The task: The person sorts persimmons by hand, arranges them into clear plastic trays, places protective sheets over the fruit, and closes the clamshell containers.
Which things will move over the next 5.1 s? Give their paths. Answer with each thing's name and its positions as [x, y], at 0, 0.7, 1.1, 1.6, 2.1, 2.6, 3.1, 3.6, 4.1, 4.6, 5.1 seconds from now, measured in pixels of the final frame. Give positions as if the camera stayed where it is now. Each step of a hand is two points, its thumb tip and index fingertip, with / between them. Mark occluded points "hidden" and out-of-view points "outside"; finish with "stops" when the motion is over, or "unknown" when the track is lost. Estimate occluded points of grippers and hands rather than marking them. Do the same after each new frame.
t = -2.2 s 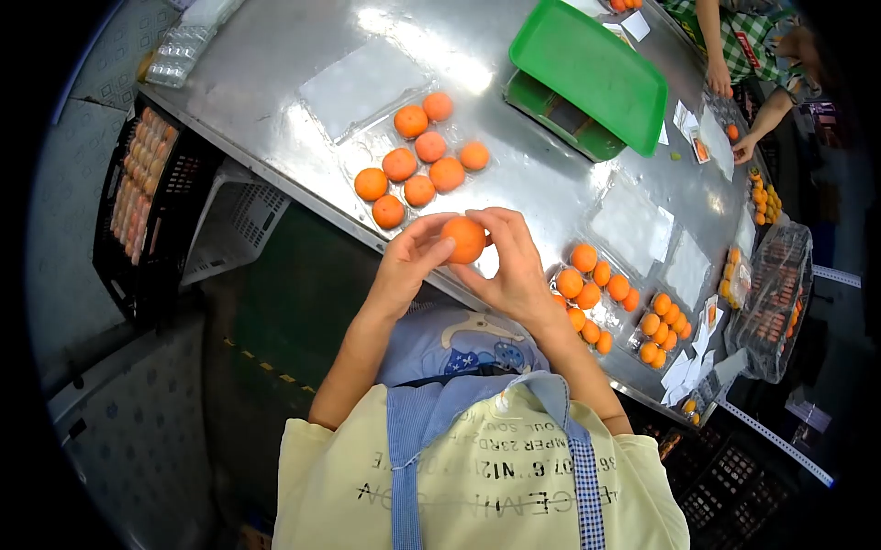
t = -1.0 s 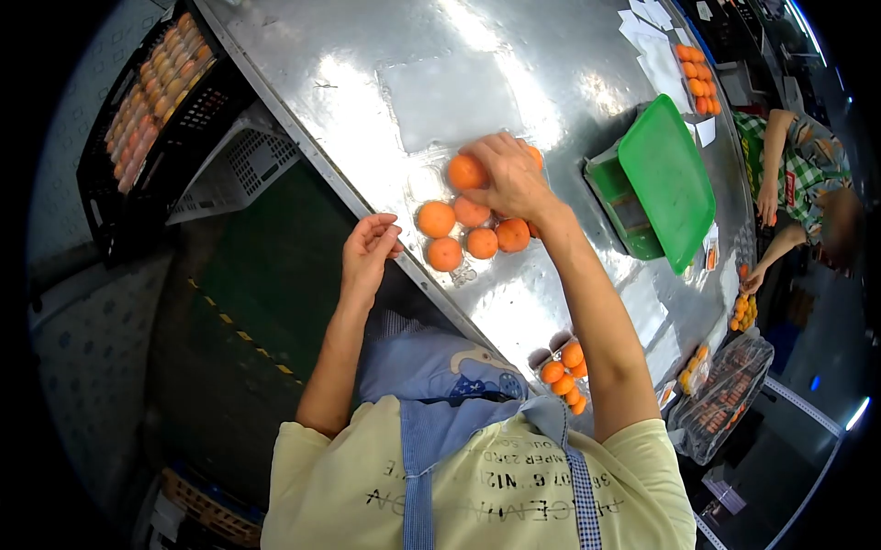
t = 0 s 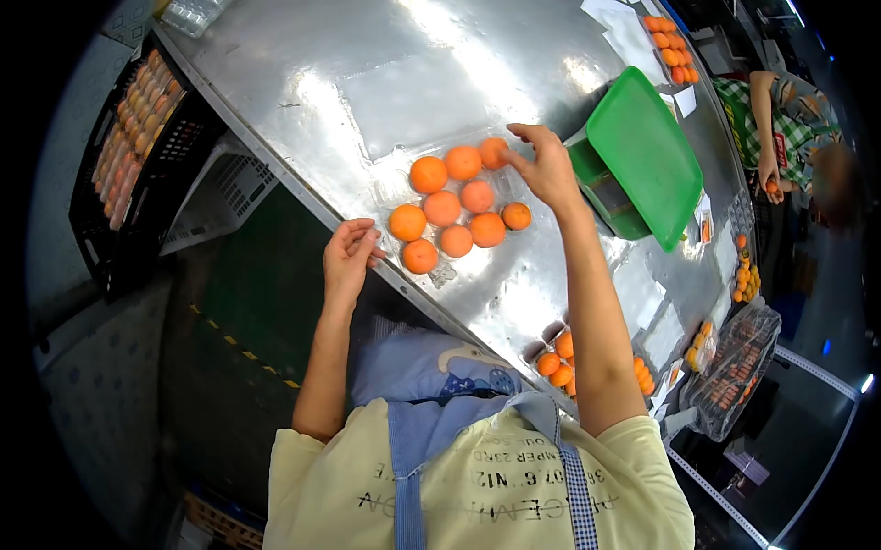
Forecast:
orange persimmon: [612, 360] [612, 360] [612, 360] [612, 360] [614, 361] [623, 375] [609, 389] [600, 387] [593, 376] [577, 372] [555, 254]
left hand: [373, 231]/[373, 223] [379, 226]/[378, 208] [389, 229]/[381, 210] [434, 268]/[430, 245] [542, 342]/[545, 331] [582, 369]/[584, 356] [622, 387]/[622, 373] [615, 384]/[611, 373] [601, 363]/[607, 377] [579, 369]/[577, 352] [464, 291]/[469, 275]
right hand: [510, 153]/[515, 127] [587, 271]/[591, 256] [619, 359]/[622, 351] [607, 397]/[611, 391] [615, 377]/[631, 365] [620, 387]/[643, 370] [614, 409]/[635, 390] [618, 395]/[619, 383] [617, 390]/[616, 380] [577, 389]/[598, 367] [551, 276]/[568, 239]

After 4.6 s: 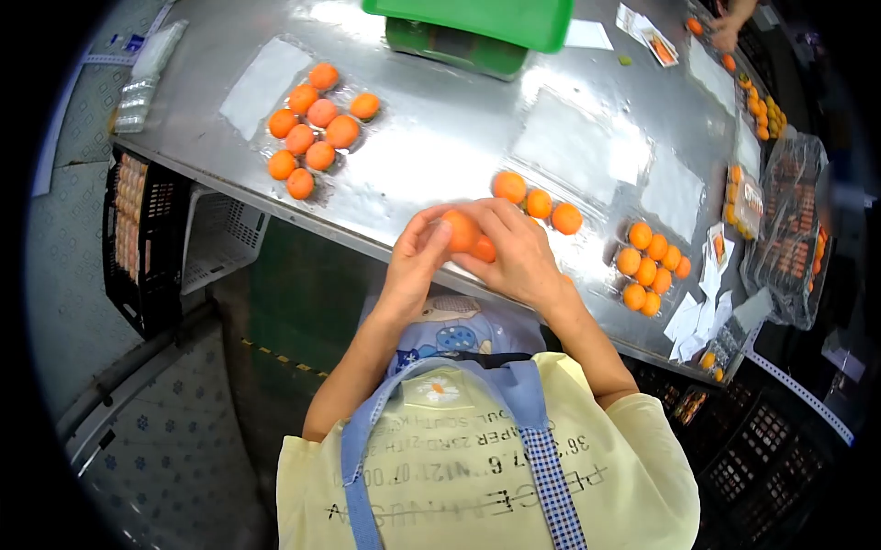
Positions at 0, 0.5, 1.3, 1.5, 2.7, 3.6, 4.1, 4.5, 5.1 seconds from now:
orange persimmon: [458, 231] [355, 112] [262, 151] stops
orange persimmon: [566, 219] [566, 219] [566, 219] [566, 219] [566, 219] [559, 226] [514, 233] [506, 235] [521, 235]
left hand: [445, 222]/[454, 207] [279, 184]/[294, 173] [230, 198]/[236, 192] [232, 199]/[238, 193] [387, 183]/[390, 176] [502, 239]/[504, 196] [511, 253]/[518, 213] [510, 255]/[519, 209] [514, 262]/[521, 203]
right hand: [465, 254]/[468, 209] [346, 131]/[349, 92] [263, 150]/[249, 140] [264, 145]/[254, 141] [579, 255]/[595, 230] [557, 246]/[592, 209] [527, 260]/[562, 206] [530, 234]/[534, 212] [556, 217]/[516, 210]

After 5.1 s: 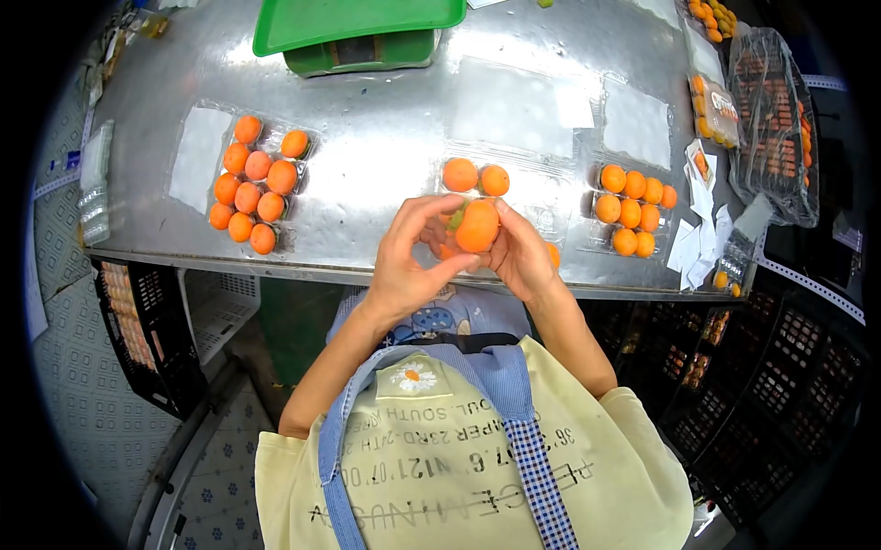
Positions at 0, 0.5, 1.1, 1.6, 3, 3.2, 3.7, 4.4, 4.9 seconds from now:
orange persimmon: [476, 227] [445, 224] [429, 226] [315, 123] outside stops
clear plastic clamshell tray of persimmons: [237, 175] [237, 175] [237, 175] [237, 175] [230, 171] [228, 171] [141, 134] outside outside
left hand: [472, 262]/[459, 201] [433, 220]/[447, 206] [379, 217]/[412, 220] [218, 236]/[231, 223] [191, 199]/[203, 196] [189, 200]/[200, 198] [107, 180]/[116, 179] [178, 9]/[185, 6] [196, 27]/[202, 31]
right hand: [504, 200]/[462, 205] [462, 241]/[469, 203] [408, 257]/[407, 203] [255, 158]/[258, 115] [290, 196]/[296, 194] [287, 197]/[296, 195] [192, 127]/[200, 117] outside outside

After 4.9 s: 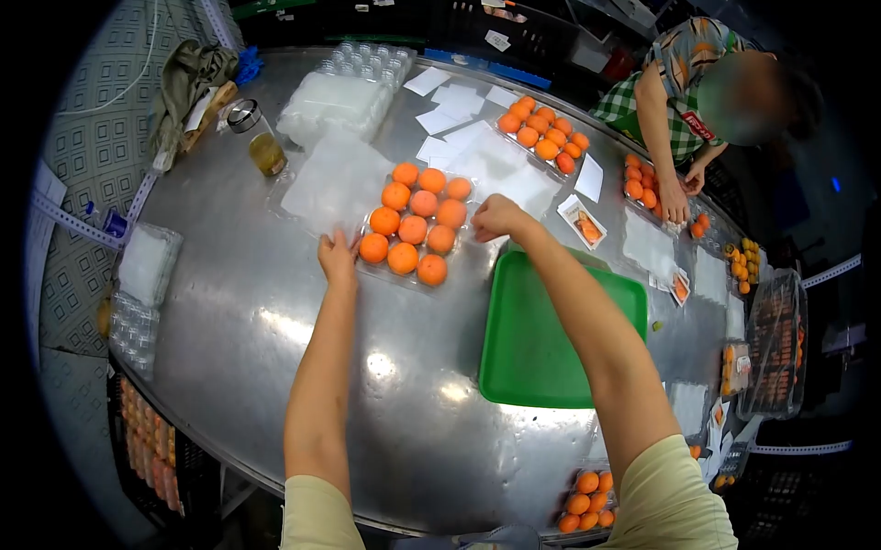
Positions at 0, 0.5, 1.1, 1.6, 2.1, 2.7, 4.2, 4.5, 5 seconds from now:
clear plastic clamshell tray of persimmons: [390, 209] [395, 229] stops
orange persimmon: [619, 513] [619, 513] [619, 513] [619, 513] [618, 517] [630, 528] hidden [653, 492] [653, 492]
left hand: [339, 227]/[340, 230] [333, 279]/[336, 277] [546, 498]/[547, 490] [564, 501]/[562, 491] [569, 510]/[564, 501] [644, 540]/[651, 522] [581, 501]/[581, 491] [597, 514]/[594, 506] [609, 527]/[614, 515]
right hand: [474, 226]/[477, 223] [703, 364]/[700, 349] [663, 500]/[662, 493] [641, 520]/[641, 510] [628, 526]/[637, 513] [639, 542]/[659, 527] [642, 519]/[651, 504] [624, 526]/[631, 510] [625, 525]/[632, 510]

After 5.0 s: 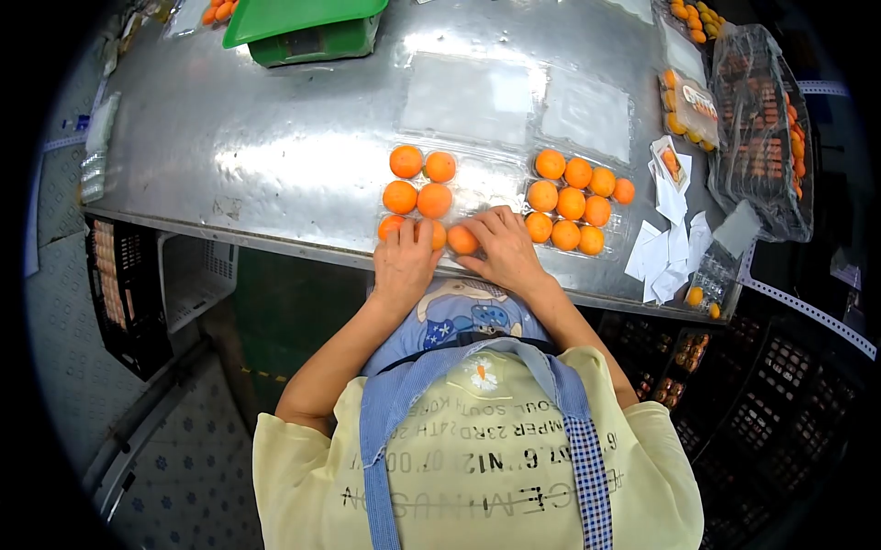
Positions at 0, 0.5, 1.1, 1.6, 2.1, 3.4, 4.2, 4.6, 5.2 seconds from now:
orange persimmon: [431, 235] [437, 239] [486, 233] [557, 233] [640, 234] [619, 218] stops
orange persimmon: [463, 239] [463, 239] [463, 239] [463, 239] [463, 239] [463, 239] [465, 246] [481, 244] [490, 239]
left hand: [439, 256]/[429, 221] [440, 249]/[424, 214] [490, 258]/[487, 202] [539, 260]/[555, 212] [513, 241]/[518, 227] [371, 220]/[364, 202] [394, 222]/[386, 202] [472, 243]/[473, 215] [484, 260]/[476, 211]
right hand: [468, 260]/[468, 224] [473, 254]/[475, 221] [505, 245]/[498, 213] [555, 256]/[561, 211] [632, 246]/[648, 226] [543, 233]/[550, 212] [467, 265]/[473, 228] [479, 264]/[493, 220] [494, 260]/[499, 218]

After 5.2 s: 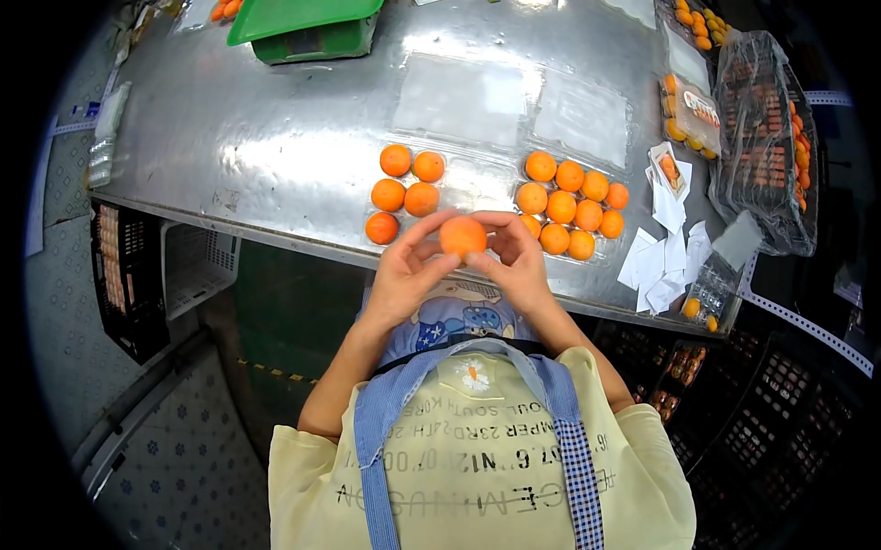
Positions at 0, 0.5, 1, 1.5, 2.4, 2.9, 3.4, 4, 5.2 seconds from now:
orange persimmon: [463, 238] [457, 253] [452, 248] [512, 242] hidden hidden hidden hidden hidden
orange persimmon: [428, 166] [428, 166] [428, 166] [428, 166] [428, 166] [427, 170] [427, 166] [434, 178] [612, 254]
left hand: [457, 259]/[452, 210] [443, 274]/[452, 218] [422, 233]/[457, 218] [453, 238]/[473, 235] [366, 213]/[368, 201] [358, 217]/[356, 203] [361, 219]/[359, 203] [407, 224]/[387, 181] [491, 243]/[496, 214]
right hand: [467, 260]/[476, 218] [466, 275]/[479, 232] [482, 251]/[479, 231] [510, 258]/[517, 225] [487, 197]/[484, 174] [436, 177]/[421, 153] [436, 178]/[433, 155] [440, 171]/[429, 175] [609, 265]/[627, 247]

